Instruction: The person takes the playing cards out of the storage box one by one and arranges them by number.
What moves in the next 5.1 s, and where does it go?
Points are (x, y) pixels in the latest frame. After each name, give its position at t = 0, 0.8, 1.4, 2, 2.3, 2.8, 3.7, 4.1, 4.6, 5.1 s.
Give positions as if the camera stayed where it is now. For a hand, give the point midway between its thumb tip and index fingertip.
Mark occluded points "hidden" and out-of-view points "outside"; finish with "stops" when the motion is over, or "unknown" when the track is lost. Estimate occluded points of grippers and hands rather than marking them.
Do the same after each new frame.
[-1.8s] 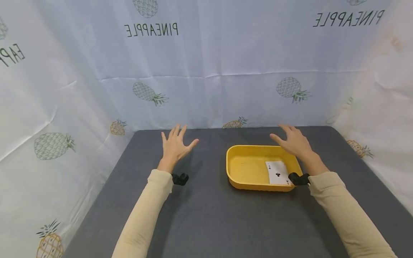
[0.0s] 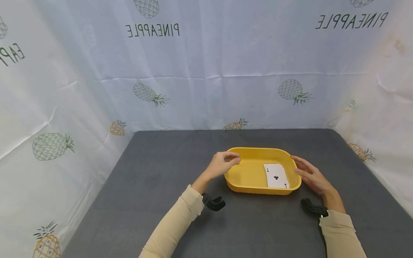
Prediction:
ace of clubs playing card: (276, 177) (276, 177) (266, 175) (269, 174) (267, 173) (264, 174) (249, 154) (230, 146) (211, 145) (202, 147)
yellow plastic storage box: (262, 171) (253, 170) stops
left hand: (241, 159) (255, 168) (260, 173) (264, 173) (262, 174) (260, 174) (245, 153) (224, 146) (203, 145) (196, 148)
right hand: (295, 164) (284, 164) stops

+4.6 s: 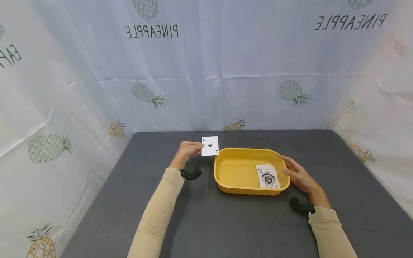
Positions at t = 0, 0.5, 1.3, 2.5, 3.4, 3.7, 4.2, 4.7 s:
ace of clubs playing card: (210, 145) (202, 148) (201, 151) (199, 153) stops
left hand: (203, 147) (195, 149) (194, 151) (196, 147) (217, 149) (226, 152) (240, 162) (250, 168)

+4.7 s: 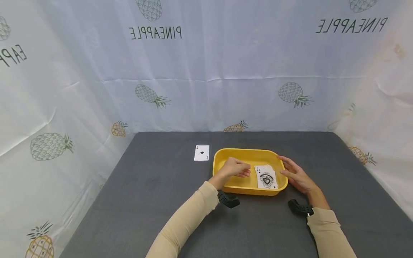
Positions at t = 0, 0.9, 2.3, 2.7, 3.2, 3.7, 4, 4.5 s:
ace of spades playing card: (266, 178) (266, 178) (263, 175) (263, 174) (259, 167) (251, 159) (241, 153) (225, 149)
left hand: (251, 169) (258, 176) (260, 178) (259, 175) (254, 166) (245, 159) (235, 153) (219, 149)

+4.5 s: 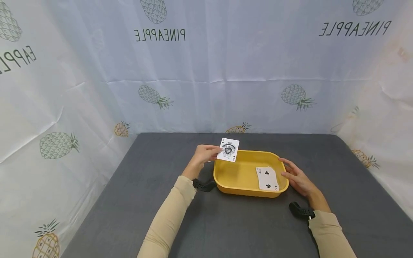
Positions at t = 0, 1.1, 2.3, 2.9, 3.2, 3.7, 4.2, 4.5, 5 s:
ace of spades playing card: (228, 150) (197, 148) (186, 152) stops
left hand: (222, 150) (190, 150) (178, 153) (177, 153) (177, 154) (178, 151) (189, 149) (197, 149) (211, 152)

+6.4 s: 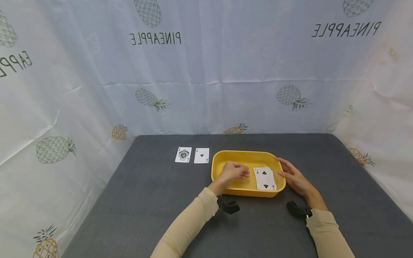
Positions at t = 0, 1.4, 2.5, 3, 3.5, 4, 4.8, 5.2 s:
two of clubs playing card: (265, 179) (266, 177) (264, 177) (260, 169) (246, 164) (224, 160) (198, 162) (199, 172)
left hand: (250, 170) (262, 180) (259, 177) (254, 169) (238, 166) (217, 163) (190, 167) (191, 175)

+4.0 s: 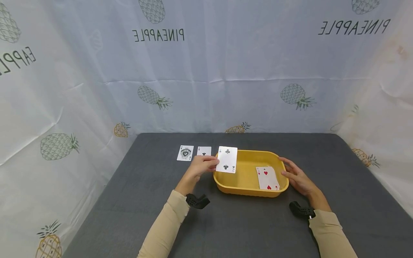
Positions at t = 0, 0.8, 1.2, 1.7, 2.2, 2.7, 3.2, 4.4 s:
two of clubs playing card: (226, 159) (200, 161) (201, 171) (202, 174) stops
left hand: (219, 162) (192, 165) (193, 174) (193, 178) (193, 180) (192, 179) (193, 171) (248, 170)

